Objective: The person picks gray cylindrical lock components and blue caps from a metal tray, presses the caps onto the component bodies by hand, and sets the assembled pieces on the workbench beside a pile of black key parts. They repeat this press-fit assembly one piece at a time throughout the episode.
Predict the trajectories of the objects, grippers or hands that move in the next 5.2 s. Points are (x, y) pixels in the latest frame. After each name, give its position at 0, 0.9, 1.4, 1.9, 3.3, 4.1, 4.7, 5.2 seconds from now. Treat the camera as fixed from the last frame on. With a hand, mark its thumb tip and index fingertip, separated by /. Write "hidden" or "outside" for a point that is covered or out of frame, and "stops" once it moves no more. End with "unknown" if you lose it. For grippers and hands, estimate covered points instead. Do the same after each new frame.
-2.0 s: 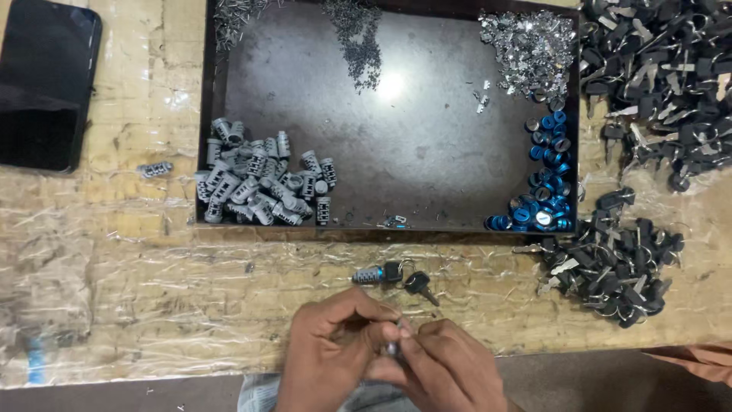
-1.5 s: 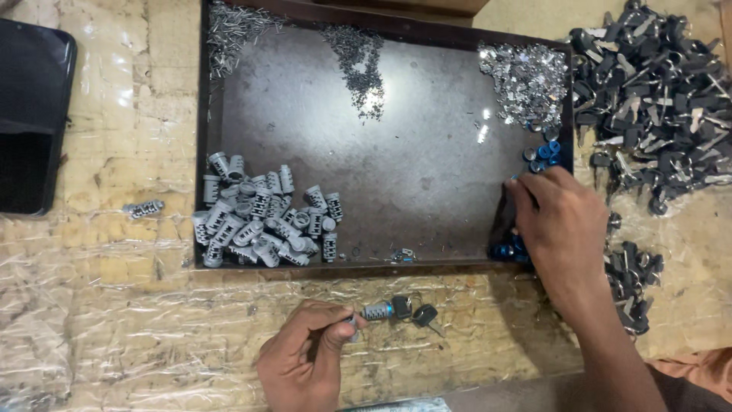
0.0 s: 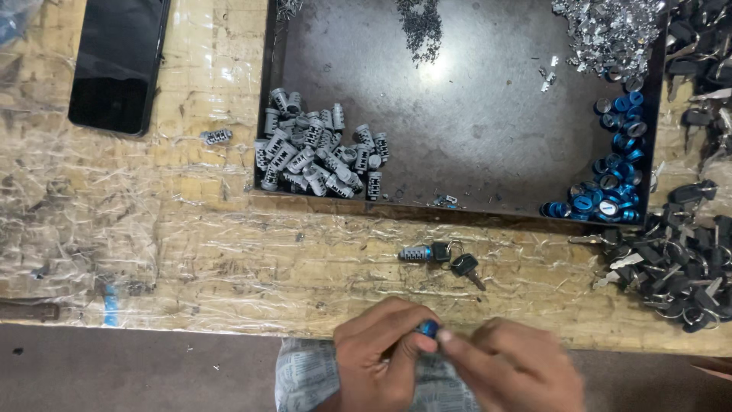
gray lock cylinder: (424, 334) (404, 310) (430, 286) hidden hidden hidden hidden hidden
blue cap: (429, 328) (407, 305) (428, 280) hidden hidden hidden hidden hidden
black key pair with a blue-capped cylinder: (439, 253) (428, 297) (432, 268) hidden hidden hidden hidden hidden
left hand: (434, 332)/(435, 317) (411, 307)/(412, 300) (430, 293)/(430, 293) (385, 254)/(397, 280) (386, 242)/(391, 267) (420, 282)/(429, 277) (405, 257)/(402, 258) (413, 259)/(411, 259)
right hand: (449, 332)/(453, 323) (446, 311)/(454, 314) (445, 285)/(455, 288) unknown

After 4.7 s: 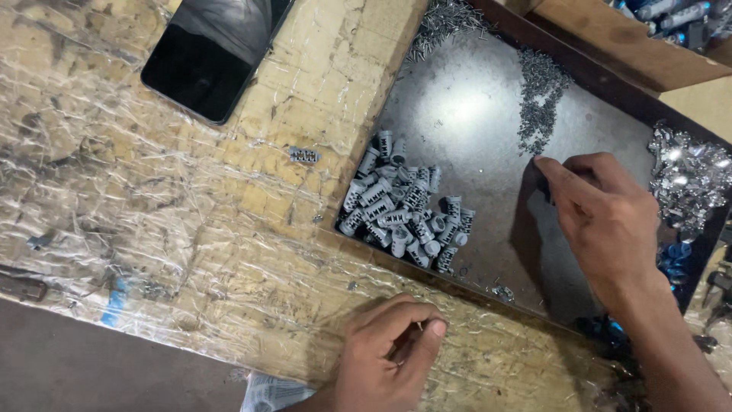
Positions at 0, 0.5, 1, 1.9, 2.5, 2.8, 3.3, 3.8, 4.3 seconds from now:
left hand: (439, 326)/(436, 325) (441, 326)/(437, 324) (474, 339)/(478, 342) (481, 379)/(473, 374) (451, 331)/(448, 330) (464, 344)/(457, 341) (435, 327)/(437, 332) (447, 348)/(458, 357) (447, 357)/(456, 374)
right hand: (554, 184)/(541, 164) (538, 170)/(537, 158) (523, 328)/(508, 320) (492, 359)/(492, 348) (465, 71)/(463, 50) (466, 106)/(461, 90) (478, 289)/(490, 287) (456, 369)/(469, 367) (454, 371)/(461, 374)

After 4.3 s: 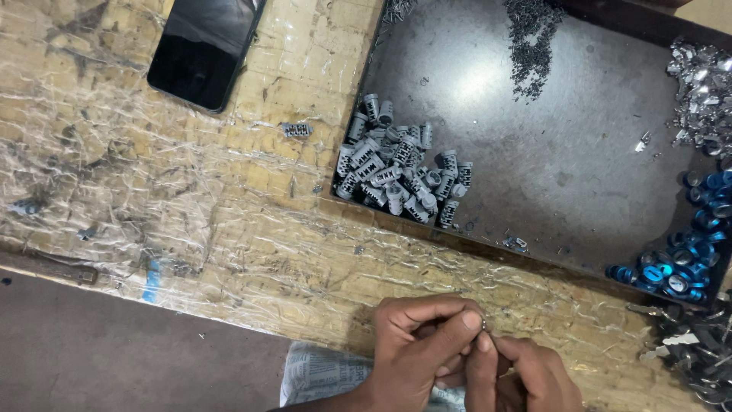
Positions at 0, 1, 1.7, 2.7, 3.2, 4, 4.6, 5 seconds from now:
gray lock cylinder: (459, 191) (529, 204) (515, 338) (485, 343) (439, 310) (440, 318) (442, 312) (469, 346)
blue cap: hidden hidden hidden hidden hidden hidden (619, 204) (503, 356)
left hand: (467, 318)/(478, 334) (439, 292)/(442, 300) (492, 324)/(497, 337) (485, 359)/(476, 338) (436, 311)/(430, 305) (437, 315)/(433, 310) (438, 304)/(435, 297) (461, 349)/(455, 337)
right hand: (483, 338)/(491, 340) (530, 207)/(550, 192) (512, 344)/(519, 315) (476, 350)/(481, 322) (665, 264)/(681, 251) (681, 181)/(686, 179) (619, 221)/(637, 202) (522, 362)/(534, 345)

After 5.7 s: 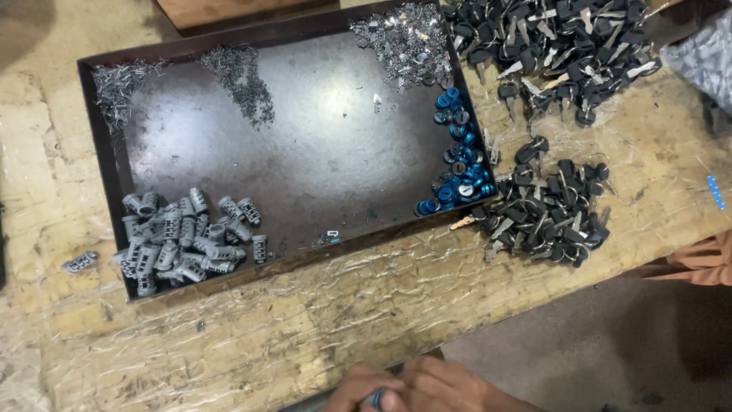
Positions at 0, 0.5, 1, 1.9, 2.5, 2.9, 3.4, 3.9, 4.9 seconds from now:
gray lock cylinder: (371, 403) (335, 338) (349, 346) (380, 308) (397, 288) (369, 287) (323, 285) stops
blue cap: (376, 397) (338, 331) (353, 341) hidden hidden hidden (336, 282) stops
pair of black keys on a ring: hidden hidden (496, 260) (377, 327) (419, 259) (380, 275) (352, 279) stops
left hand: (392, 385)/(397, 369) (339, 331)/(337, 325) (363, 343)/(362, 331) (372, 346)/(380, 337) (412, 298)/(417, 273) (378, 300)/(366, 271) (355, 314)/(366, 320) (320, 296)/(323, 294) (329, 320)/(337, 321)
right hand: (395, 382)/(395, 374) (532, 187)/(549, 172) (527, 254)/(512, 244) (374, 334)/(390, 327) (436, 143)/(447, 149) (411, 131)/(418, 125) (385, 299)/(378, 286) (317, 128)/(304, 119) (376, 309)/(379, 311)

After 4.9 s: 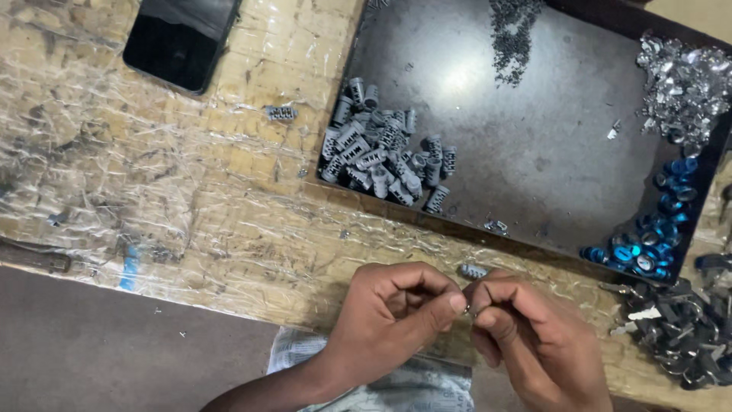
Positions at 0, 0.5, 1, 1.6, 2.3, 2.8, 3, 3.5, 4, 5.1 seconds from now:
gray lock cylinder: (437, 199) (437, 199) (437, 199) (437, 199) (437, 199) (437, 199) (437, 199) (437, 199) (523, 188) (479, 333)
left hand: (454, 302)/(458, 307) (474, 313)/(474, 315) (462, 314)/(456, 313) (446, 287)/(441, 290) (436, 278)/(439, 285) (481, 333)/(491, 333) (473, 325)/(487, 324) (452, 306)/(461, 311) (413, 277)/(419, 290) (463, 315)/(461, 322)
right hand: (483, 314)/(480, 315) (492, 311)/(482, 308) (479, 305)/(487, 297) (450, 26)/(446, 13) (498, 271)/(506, 265) (485, 346)/(495, 351) (482, 341)/(500, 335) (483, 321)/(481, 300) (494, 199)/(513, 180) (470, 339)/(494, 319)

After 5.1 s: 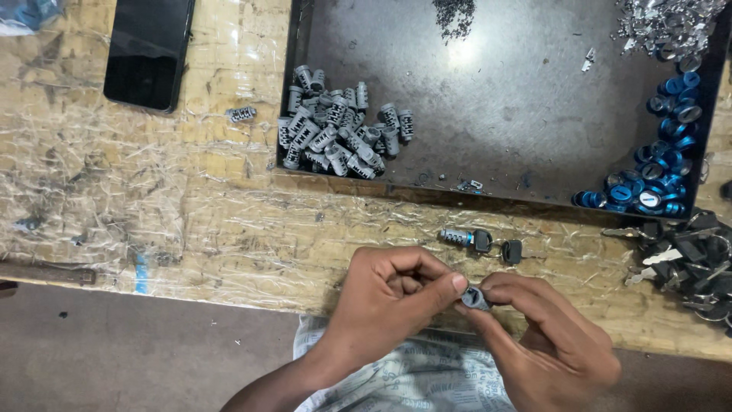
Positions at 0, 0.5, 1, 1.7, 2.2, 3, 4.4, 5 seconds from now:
pair of black keys on a ring: (498, 246) (498, 246) (498, 246) (498, 246) (498, 246) (498, 246) (498, 246) (479, 259)
gray lock cylinder: (474, 298) (477, 299) (473, 298) (421, 269) (422, 266) (421, 263) (444, 281) (432, 273)
blue cap: hidden hidden hidden hidden hidden (574, 137) (446, 275) (438, 272)
left hand: (456, 282)/(458, 290) (461, 282)/(461, 291) (466, 296)/(462, 291) (418, 262)/(420, 256) (419, 265)/(418, 261) (423, 261)/(420, 255) (455, 283)/(455, 272) (440, 276)/(448, 270)
right hand: (473, 307)/(493, 283) (479, 311)/(497, 281) (470, 306)/(490, 290) (640, 200)/(655, 195) (634, 155)/(638, 155) (580, 151)/(586, 141) (491, 292)/(509, 257) (482, 280)/(497, 269)

